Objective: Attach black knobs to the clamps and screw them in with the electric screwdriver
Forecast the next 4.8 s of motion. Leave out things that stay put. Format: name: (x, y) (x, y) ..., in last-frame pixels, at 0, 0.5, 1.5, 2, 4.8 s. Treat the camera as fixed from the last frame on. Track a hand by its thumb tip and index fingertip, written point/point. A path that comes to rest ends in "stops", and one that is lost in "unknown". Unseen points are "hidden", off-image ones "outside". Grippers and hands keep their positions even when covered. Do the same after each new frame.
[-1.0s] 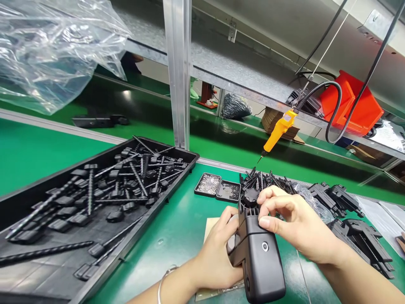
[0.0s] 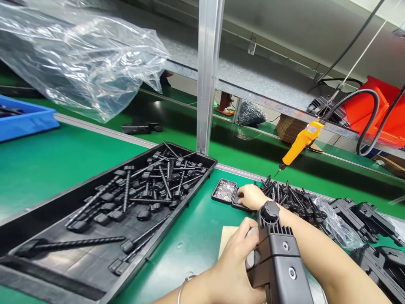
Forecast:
black plastic clamp with knob: (281, 263) (282, 264) (285, 269) stops
left hand: (270, 285)/(276, 251) (268, 282)/(277, 254) (269, 276)/(275, 253) (267, 276)/(276, 251) (268, 273)/(277, 258)
right hand: (234, 198)/(238, 196) (236, 202)/(239, 201) (279, 239)/(291, 255) (279, 238)/(292, 254) unknown

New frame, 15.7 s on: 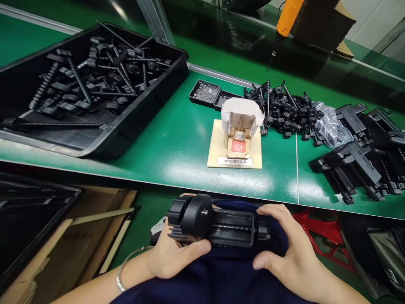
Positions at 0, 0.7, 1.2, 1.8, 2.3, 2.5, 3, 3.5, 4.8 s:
black plastic clamp: (212, 224) (210, 226) (210, 227) (203, 221) (218, 185) (225, 170) (243, 126) (252, 131) (246, 131)
black knob with threaded rod: (263, 231) (259, 229) (258, 228) hidden hidden hidden (246, 59) (246, 83) (242, 85)
left hand: (207, 240)/(216, 213) (208, 244)/(206, 209) (208, 245)/(204, 208) (202, 243)/(194, 208) unknown
right hand: (257, 243)/(255, 226) (255, 238)/(251, 226) (254, 240)/(250, 236) (256, 215)/(244, 212) unknown

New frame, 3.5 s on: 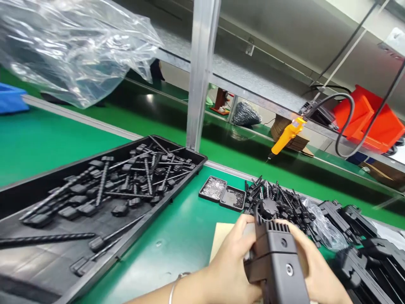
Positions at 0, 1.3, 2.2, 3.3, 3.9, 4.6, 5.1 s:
black plastic clamp: (277, 262) (270, 258) (269, 262) (273, 254) (276, 265) (270, 262) (273, 263)
small silver washer: hidden (219, 183) hidden (280, 244) (277, 238) (272, 236) hidden
left hand: (269, 282)/(278, 247) (263, 281)/(274, 240) (260, 276)/(273, 240) (269, 292)/(269, 237) (261, 273)/(269, 246) (263, 273)/(276, 239) (261, 269)/(271, 244)
right hand: (280, 257)/(276, 218) (220, 177)/(222, 182) (277, 241)/(280, 223) (219, 201)/(223, 203) (232, 186)/(236, 189) (289, 229)/(281, 238) (272, 246)/(278, 240)

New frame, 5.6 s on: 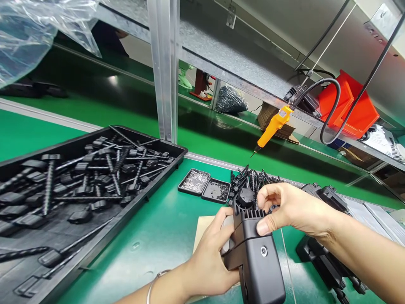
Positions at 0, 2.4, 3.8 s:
black plastic clamp: (256, 252) (258, 255) (331, 233)
black knob with threaded rod: (246, 197) (247, 198) (327, 181)
orange electric screwdriver: (274, 127) hidden (305, 123)
left hand: (246, 257)/(256, 232) (246, 258)/(257, 235) (225, 227)/(239, 223)

